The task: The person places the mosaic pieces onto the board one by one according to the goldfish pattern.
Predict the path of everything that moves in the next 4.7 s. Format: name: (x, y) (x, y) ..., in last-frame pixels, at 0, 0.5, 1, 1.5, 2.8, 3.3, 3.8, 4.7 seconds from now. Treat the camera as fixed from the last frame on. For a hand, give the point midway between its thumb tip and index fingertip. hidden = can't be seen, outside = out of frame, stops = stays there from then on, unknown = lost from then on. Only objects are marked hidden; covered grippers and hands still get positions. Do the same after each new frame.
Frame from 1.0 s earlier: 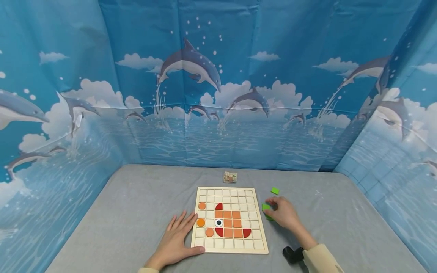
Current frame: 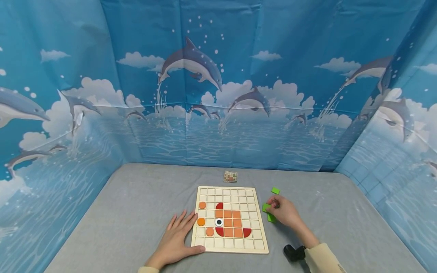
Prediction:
green square tile: (266, 207) (254, 201) (245, 199) stops
right hand: (275, 207) (263, 200) (254, 198) (251, 197) (250, 199) (255, 202) (270, 215) (279, 221)

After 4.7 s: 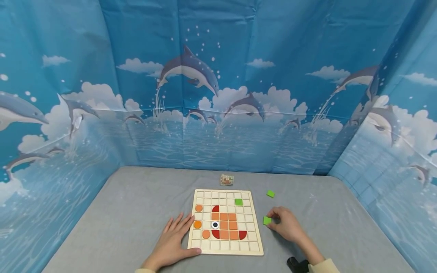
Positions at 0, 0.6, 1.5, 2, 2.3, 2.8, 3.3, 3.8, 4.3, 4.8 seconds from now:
green square tile: (267, 221) (266, 221) (246, 210) (240, 210) stops
right hand: (274, 223) (275, 222) (255, 209) (248, 208) (247, 208) (247, 208) (262, 197) (275, 193) (277, 194) (277, 198)

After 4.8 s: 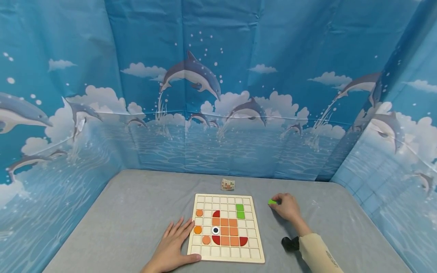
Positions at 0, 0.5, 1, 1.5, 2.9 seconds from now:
green square tile: (272, 202) (273, 204) (266, 207) (251, 211) (248, 214)
right hand: (279, 204) (280, 206) (274, 208) (260, 211) (256, 212)

